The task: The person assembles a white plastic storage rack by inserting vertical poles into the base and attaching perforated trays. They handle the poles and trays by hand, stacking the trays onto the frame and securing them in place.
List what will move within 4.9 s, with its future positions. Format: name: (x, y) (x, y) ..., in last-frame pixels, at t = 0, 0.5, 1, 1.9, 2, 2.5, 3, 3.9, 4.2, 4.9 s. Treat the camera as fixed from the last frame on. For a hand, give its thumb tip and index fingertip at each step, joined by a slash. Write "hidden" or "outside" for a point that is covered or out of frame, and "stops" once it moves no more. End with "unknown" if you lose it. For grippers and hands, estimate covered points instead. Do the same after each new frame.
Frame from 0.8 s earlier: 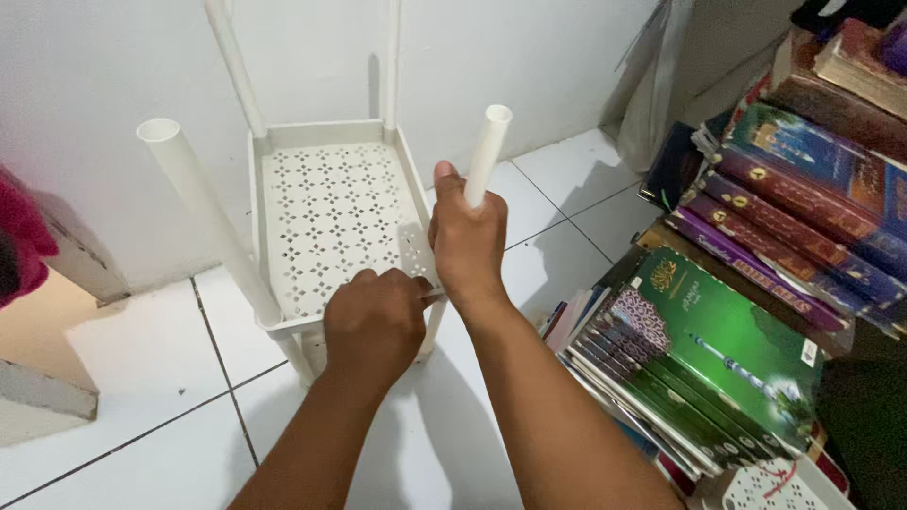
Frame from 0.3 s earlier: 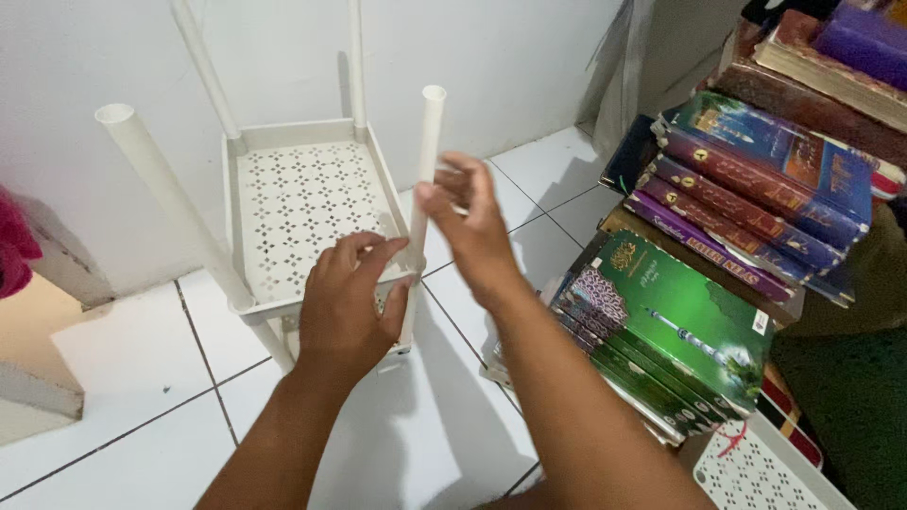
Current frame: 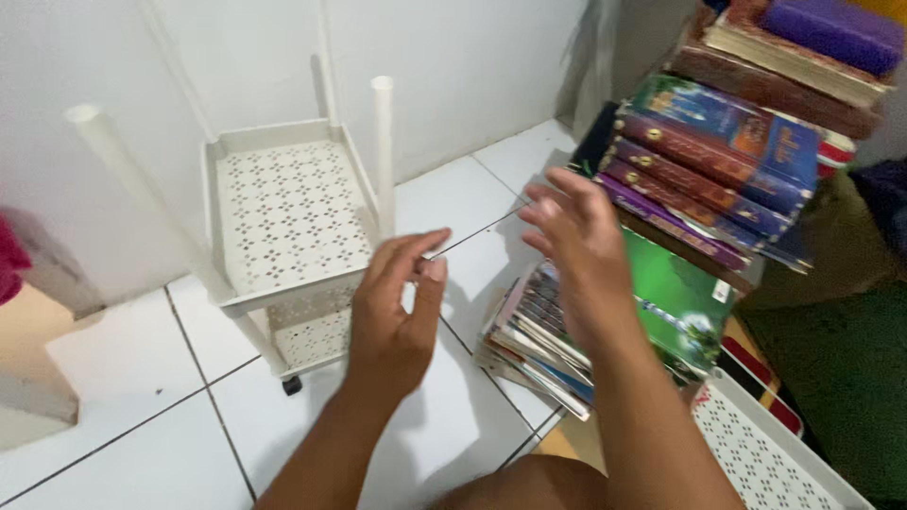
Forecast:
white perforated plastic tray: (758, 456) (758, 456) (792, 503) (831, 498) (863, 492) outside (899, 307) outside outside outside
left hand: (439, 265)/(446, 235) (788, 358)/(786, 332) (813, 432)/(790, 427) (818, 483)/(770, 438) (833, 479)/(787, 431) outside/(879, 366) (805, 282)/(744, 256) outside outside/(110, 1) (38, 155)/outside
right hand: (545, 204)/(552, 175) (852, 375)/(856, 344) outside outside outside outside outside outside (251, 44)/outside (279, 38)/outside

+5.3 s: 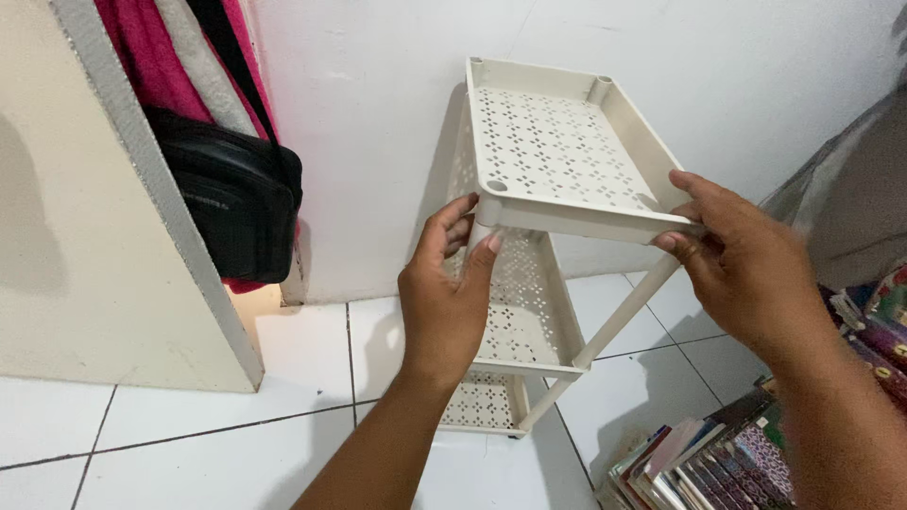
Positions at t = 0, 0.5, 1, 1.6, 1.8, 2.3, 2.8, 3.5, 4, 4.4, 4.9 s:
white perforated plastic tray: (564, 149) (562, 162) (560, 164) (556, 166) (555, 167) (564, 184) (563, 164) (572, 167) (567, 174) (567, 170) (577, 174)
white wheeled rack frame with poles: (513, 305) (508, 310) (504, 311) (504, 318) (500, 318) (491, 324) (499, 333) (496, 331) (498, 339) stops
left hand: (496, 238)/(472, 198) (493, 245)/(470, 171) (496, 256)/(490, 169) (495, 257)/(505, 186) (494, 260)/(501, 196) (469, 258)/(468, 185) (654, 276)/(689, 219) (656, 284)/(699, 247) (650, 283)/(690, 254) (642, 285)/(692, 255) (653, 283)/(697, 265)
right hand: (658, 244)/(679, 180) (661, 246)/(667, 200) (667, 241)/(665, 219) (665, 245)/(677, 246) (659, 252)/(664, 237) (648, 297)/(710, 234) (647, 294)/(668, 278) (644, 297)/(654, 285) (640, 302)/(648, 286) (640, 302)/(653, 284) (650, 301)/(656, 289)

